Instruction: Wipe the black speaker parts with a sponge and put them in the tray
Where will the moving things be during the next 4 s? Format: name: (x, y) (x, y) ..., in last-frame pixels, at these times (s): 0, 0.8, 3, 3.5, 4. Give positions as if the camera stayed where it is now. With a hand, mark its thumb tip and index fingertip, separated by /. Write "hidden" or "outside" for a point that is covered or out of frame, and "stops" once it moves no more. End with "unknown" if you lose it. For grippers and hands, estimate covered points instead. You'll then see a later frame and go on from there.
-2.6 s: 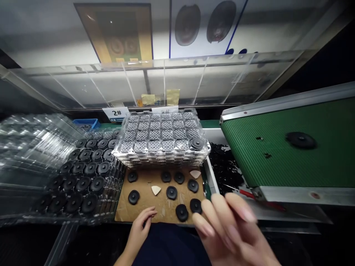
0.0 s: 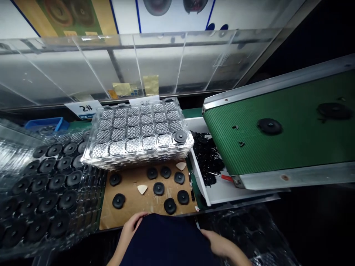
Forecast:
black speaker part: (270, 126) (272, 120) outside outside outside
left hand: (144, 217)/(147, 215) (142, 227)/(147, 220) unknown
right hand: (196, 227)/(194, 223) (260, 118)/(269, 104) outside unknown

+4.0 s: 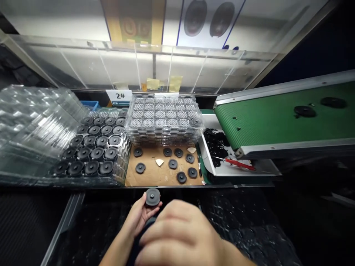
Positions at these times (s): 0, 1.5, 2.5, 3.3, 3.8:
black speaker part: (153, 197) (182, 152) (147, 159) (169, 151) (171, 158)
cream triangular sponge: (159, 163) (159, 163) (155, 166) (178, 144) (163, 140)
left hand: (149, 187)/(156, 189) (176, 138)/(177, 136) (140, 150)/(141, 148) (166, 136)/(165, 137) (173, 134)/(175, 138)
right hand: (169, 215)/(156, 217) (185, 148)/(186, 144) (154, 162)/(154, 161) (178, 138)/(171, 135) (175, 128)/(166, 130)

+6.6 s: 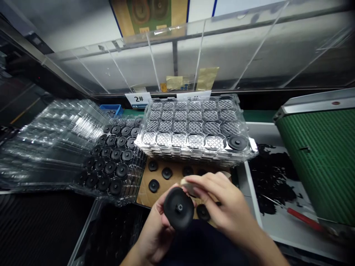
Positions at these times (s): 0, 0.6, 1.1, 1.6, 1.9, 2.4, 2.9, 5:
black speaker part: (179, 208) (176, 196) (177, 212) (170, 211) (167, 211) (177, 206) (181, 229) (115, 130)
cream triangular sponge: (189, 186) (163, 205) (192, 216) (178, 192) (174, 185) stops
left hand: (174, 216)/(181, 189) (173, 208)/(177, 188) (167, 221)/(177, 189) unknown
right hand: (195, 197)/(182, 190) (184, 214)/(169, 202) (198, 219)/(182, 210) (175, 195)/(164, 195) (171, 180)/(171, 178) (190, 189)/(188, 186) (190, 236)/(192, 232) unknown

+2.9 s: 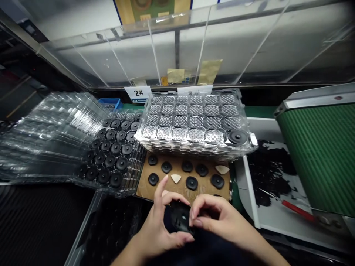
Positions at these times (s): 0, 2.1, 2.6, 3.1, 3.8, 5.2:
black speaker part: (181, 218) (115, 124) stops
black speaker part: hidden hidden hidden hidden (190, 186) (148, 176)
left hand: (191, 241)/(167, 178) (121, 125)/(121, 122) unknown

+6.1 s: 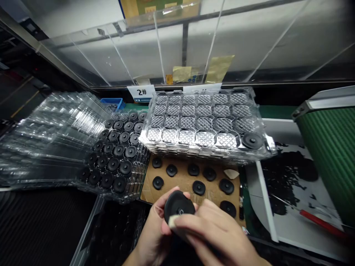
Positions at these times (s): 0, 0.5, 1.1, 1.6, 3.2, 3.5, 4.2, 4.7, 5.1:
black speaker part: (180, 210) (185, 233) (187, 213) (187, 227) (195, 227) (187, 219) (192, 226) (183, 221) (178, 210)
cream triangular sponge: (175, 223) (174, 199) (215, 190) (177, 209) (178, 190) (207, 206) (181, 197) (181, 203) (169, 220)
left hand: (171, 226)/(178, 191) (177, 224)/(188, 204) (181, 214)/(191, 193) (187, 220)/(195, 207) (193, 235)/(196, 198) (182, 229)/(189, 193) (179, 237)/(188, 197) (183, 222)/(183, 191) (178, 224)/(181, 192)
right hand: (190, 224)/(176, 215) (182, 212)/(168, 205) (216, 192)/(208, 182) (197, 223)/(180, 219) (203, 200)/(185, 196) (211, 197)/(203, 191) (205, 210)/(186, 204) (206, 220)/(196, 199) (193, 227)/(176, 220)

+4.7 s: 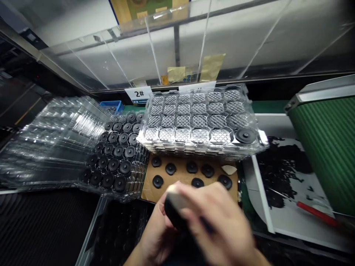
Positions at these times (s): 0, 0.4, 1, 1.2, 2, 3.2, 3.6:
black speaker part: (175, 211) (171, 202) (160, 204) (155, 200) (187, 228) outside outside
cream triangular sponge: (176, 197) (164, 212) (180, 180) (179, 181) (182, 179) stops
left hand: (174, 212)/(177, 185) (170, 213)/(175, 187) (145, 208)/(159, 186) (139, 198)/(157, 182) (195, 244)/(166, 180) unknown
right hand: (195, 208)/(185, 189) (182, 214)/(167, 209) (175, 173)/(175, 172) (175, 179)/(175, 175) (198, 234)/(200, 222) outside outside

